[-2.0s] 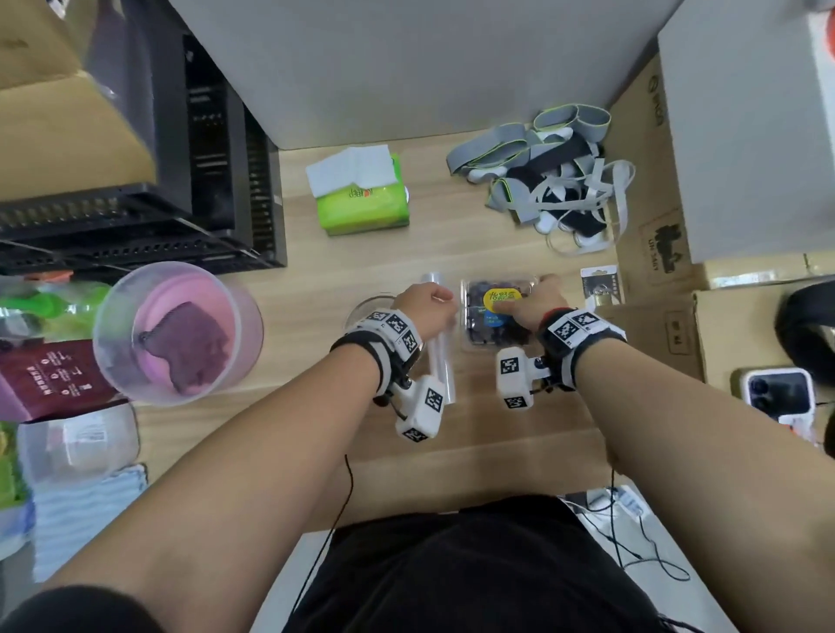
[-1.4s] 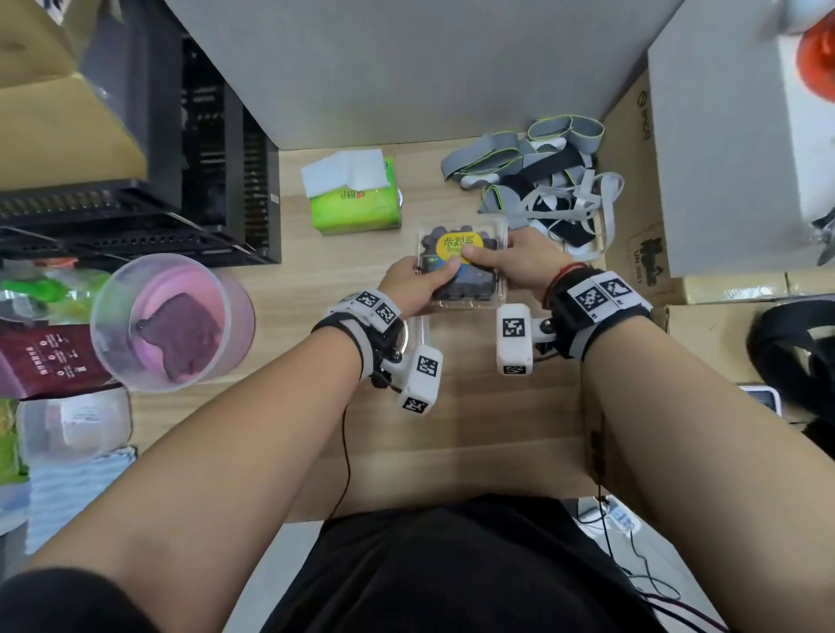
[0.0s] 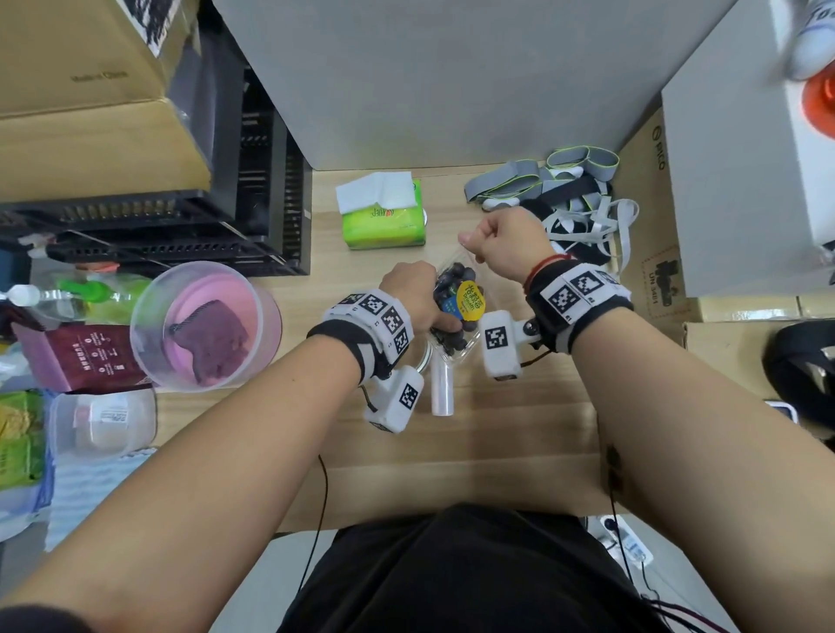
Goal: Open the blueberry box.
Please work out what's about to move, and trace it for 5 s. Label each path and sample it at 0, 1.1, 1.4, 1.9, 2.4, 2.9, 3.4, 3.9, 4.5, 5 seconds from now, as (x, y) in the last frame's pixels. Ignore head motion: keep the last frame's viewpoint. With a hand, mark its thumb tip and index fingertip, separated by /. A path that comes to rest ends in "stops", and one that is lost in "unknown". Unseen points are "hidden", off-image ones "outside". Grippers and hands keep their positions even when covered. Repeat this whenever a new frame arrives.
clear plastic blueberry box: (457, 305) (452, 269) (450, 274) (446, 290) (432, 280) (445, 258) (413, 261) (398, 269) (396, 273) (391, 269)
bunch of blueberries: (453, 308) (447, 271) (445, 278) (441, 293) (427, 283) (441, 263) (409, 261) (394, 270) stops
left hand: (461, 325)/(429, 302) (456, 271)/(424, 242) (452, 279)/(431, 262) (433, 294)/(435, 279) (435, 286)/(424, 278) (435, 259)/(433, 259) (426, 275)/(409, 227) (405, 283)/(399, 241) stops
right hand: (458, 235)/(475, 252) (484, 271)/(494, 257) (498, 280)/(501, 287) (505, 285)/(493, 282) (537, 280)/(533, 274) (444, 266)/(472, 217) (414, 288)/(429, 238) (409, 308)/(411, 265) (398, 317)/(409, 289) (399, 307)/(400, 287)

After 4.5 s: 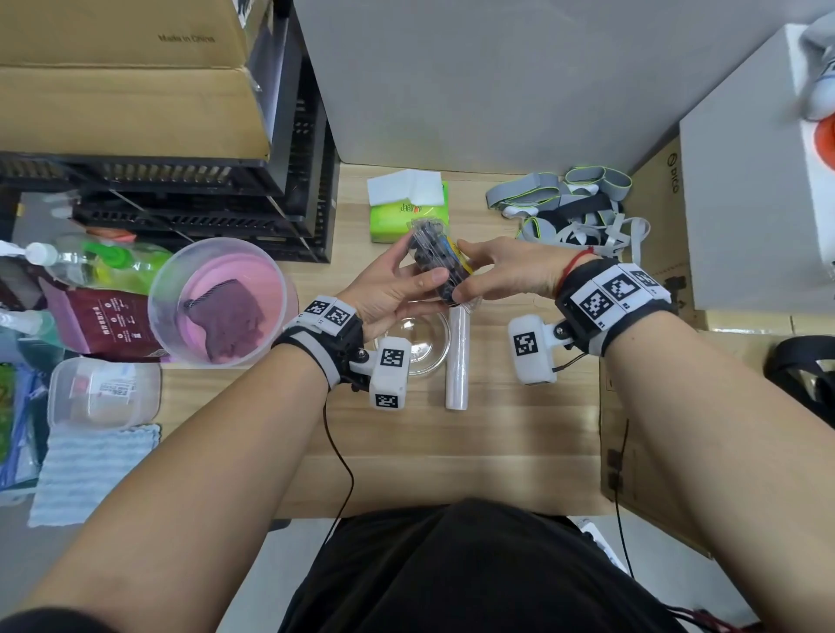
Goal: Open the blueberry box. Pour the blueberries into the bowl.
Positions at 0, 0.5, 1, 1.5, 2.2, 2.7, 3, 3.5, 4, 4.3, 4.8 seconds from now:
clear plastic blueberry box: (441, 260) (436, 256) (436, 250) (438, 238) (439, 246) (436, 231) (445, 233) (444, 242) (446, 247) (445, 248) (447, 279)
bunch of blueberries: (437, 260) (433, 256) (433, 250) (434, 239) (435, 247) (433, 232) (442, 238) (438, 245) (440, 248) (442, 249) (445, 279)
left hand: (443, 277)/(440, 233) (443, 277)/(441, 236) (446, 274)/(442, 233) (467, 262)/(441, 224) (460, 271)/(449, 237) (445, 258)/(471, 240) (437, 253)/(461, 230) (400, 214)/(446, 231) (395, 214)/(438, 242) (396, 225)/(437, 246) (398, 344)/(370, 325)
right hand: (445, 299)/(446, 278) (446, 290)/(438, 276) (451, 283)/(443, 276) (451, 276)/(436, 263) (458, 282)/(439, 262) (436, 254)/(447, 256) (446, 239)/(455, 231) (502, 219)/(478, 219) (527, 221)/(513, 238) (486, 241)/(466, 239) (484, 283)/(469, 276)

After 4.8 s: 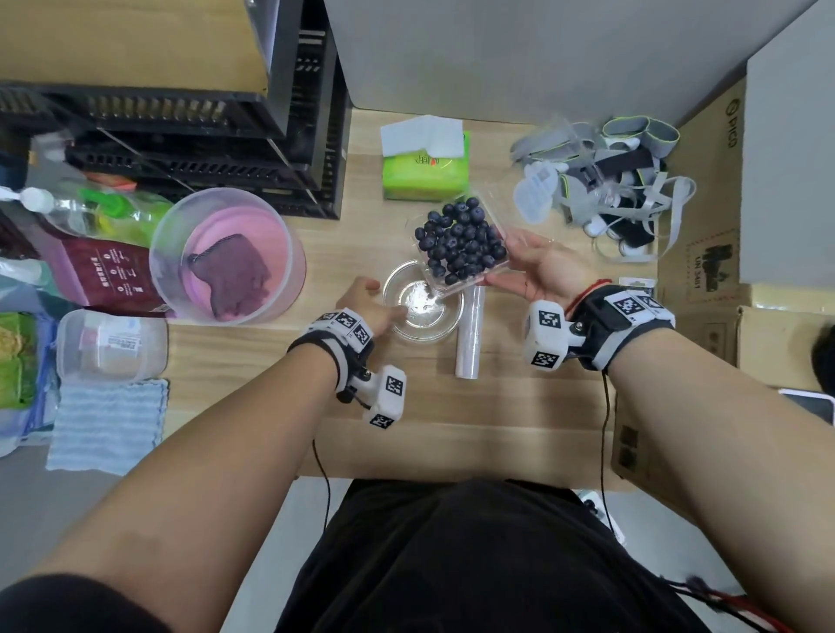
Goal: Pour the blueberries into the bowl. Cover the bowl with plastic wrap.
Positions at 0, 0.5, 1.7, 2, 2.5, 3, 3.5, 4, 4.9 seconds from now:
clear plastic blueberry box: (463, 240) (481, 246) (483, 191) (472, 181) (469, 175) (471, 168) (528, 220) (515, 242) (519, 205)
small glass bowl: (423, 301) (422, 269) (462, 245) (461, 241) (457, 236) (454, 235) (427, 258) (418, 271) (429, 268)
bunch of blueberries: (461, 240) (477, 248) (476, 229) (463, 241) (455, 242) (452, 240) (425, 261) (417, 272) (431, 267)
left hand: (408, 309)/(379, 287) (399, 288)/(397, 250) (438, 268)/(437, 227) (446, 263)/(438, 222) (434, 268)/(433, 223) (430, 267)/(429, 220) (407, 286)/(404, 240) (393, 272)/(382, 255) (475, 220)/(477, 208)
right hand: (504, 245)/(487, 237) (517, 244)/(502, 239) (495, 173)/(491, 196) (490, 171)/(485, 198) (490, 162)/(475, 168) (495, 147)/(483, 152) (565, 205)/(557, 189) (549, 228)/(537, 216) (523, 233)/(513, 242)

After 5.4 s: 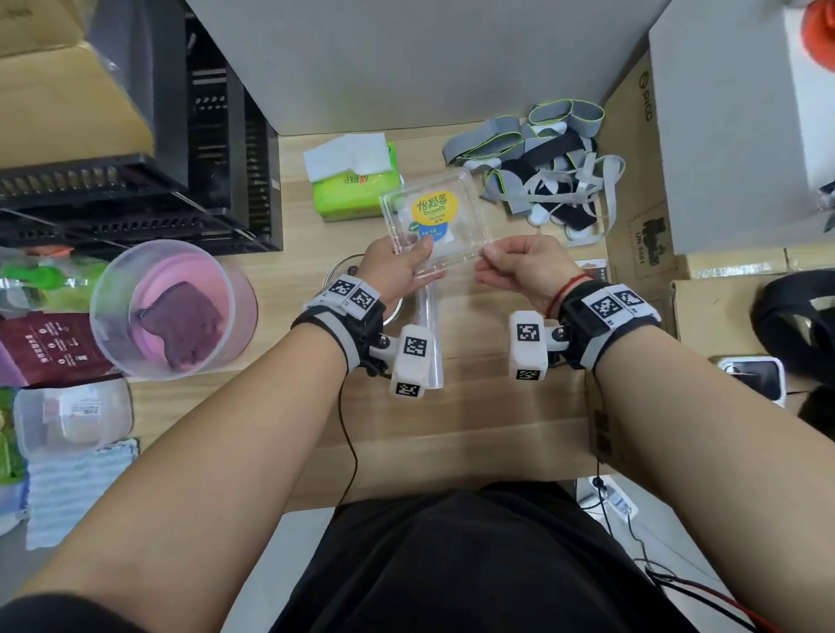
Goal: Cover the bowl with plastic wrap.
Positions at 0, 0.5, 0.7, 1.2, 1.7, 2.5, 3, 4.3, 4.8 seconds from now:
clear plastic blueberry box: (436, 222) (477, 225) (481, 235) (528, 268) stops
roll of plastic wrap: (429, 326) (429, 326) (429, 326) (429, 326) (426, 324) (409, 274) (403, 258) (412, 224) (418, 236)
left hand: (430, 245)/(429, 248) (444, 270)/(437, 258) (444, 273)/(441, 262) (452, 298)/(445, 293) (424, 353)/(427, 341) (369, 237)/(372, 241) (324, 236)/(327, 236) (370, 243)/(373, 251) (329, 265)/(343, 274)
right hand: (485, 252)/(483, 258) (524, 255)/(519, 260) (523, 261)/(516, 269) (545, 280)/(575, 265) (432, 315)/(445, 319) (372, 304)/(392, 282) (375, 255)/(393, 266) (371, 265)/(402, 240) (382, 266)/(399, 258)

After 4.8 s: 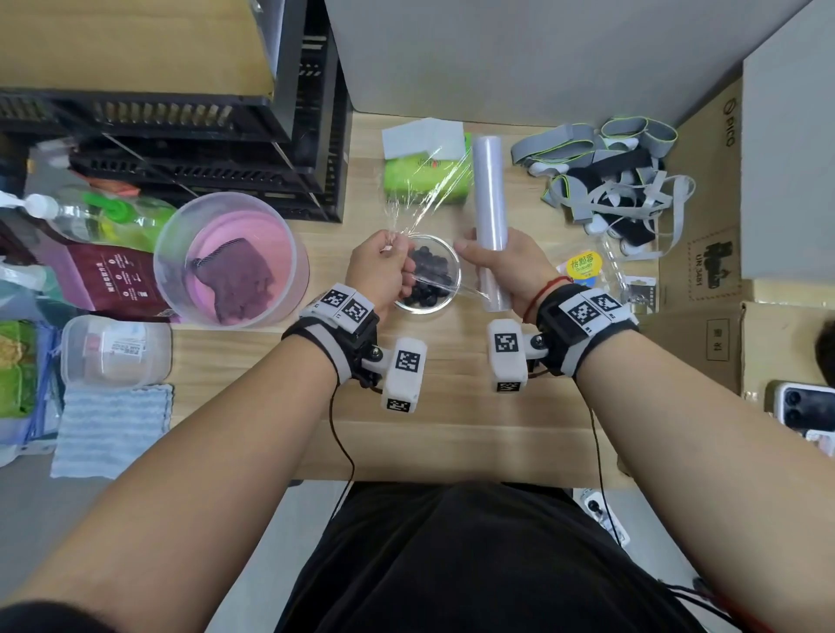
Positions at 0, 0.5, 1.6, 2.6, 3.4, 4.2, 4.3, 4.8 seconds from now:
roll of plastic wrap: (492, 223) (484, 264) (498, 241) (488, 262) stops
left hand: (401, 239)/(414, 250) (359, 284)/(366, 290) (349, 265)/(362, 252) (357, 273)/(354, 281) (392, 246)/(393, 236) (408, 231)/(371, 205) (439, 280)/(404, 213) (419, 328)/(397, 229)
right hand: (455, 246)/(469, 242) (451, 276)/(467, 282) (470, 245)/(482, 260) (460, 271)/(479, 279) stops

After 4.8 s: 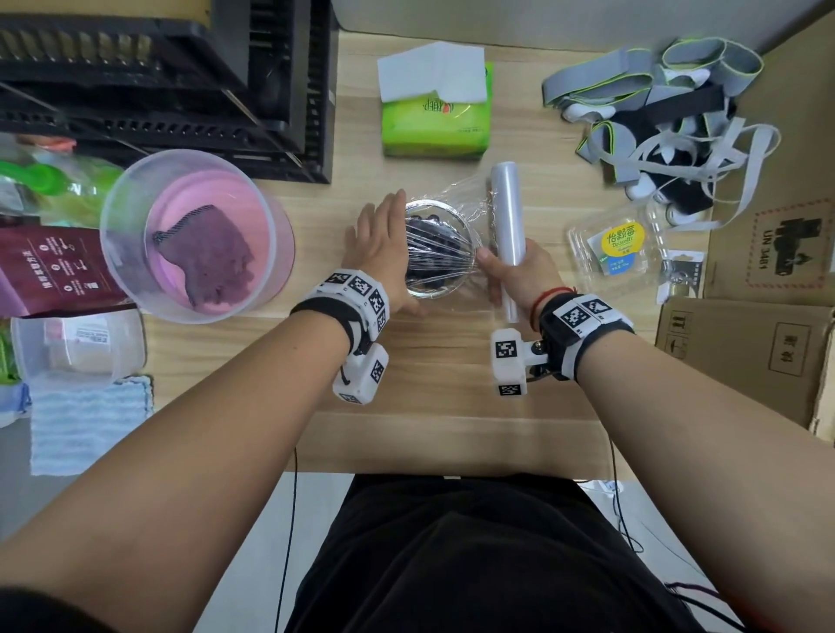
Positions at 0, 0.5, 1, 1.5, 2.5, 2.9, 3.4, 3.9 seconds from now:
roll of plastic wrap: (508, 241) (515, 239) (543, 233) (541, 238) (530, 251) (535, 249) (544, 258) (573, 270)
left hand: (425, 315)/(398, 195) (453, 306)/(464, 193) (454, 308)/(462, 191) (489, 193)/(468, 183) (476, 196)/(489, 206) (475, 193)/(485, 198) (490, 195)/(484, 211) (486, 195)/(485, 214)
right hand: (476, 248)/(496, 258) (497, 243)/(508, 261) (527, 240)/(556, 256) (529, 217)/(547, 183) (509, 183)/(511, 189) (510, 208)/(524, 181) (516, 195)/(525, 194) (561, 193)/(569, 196)

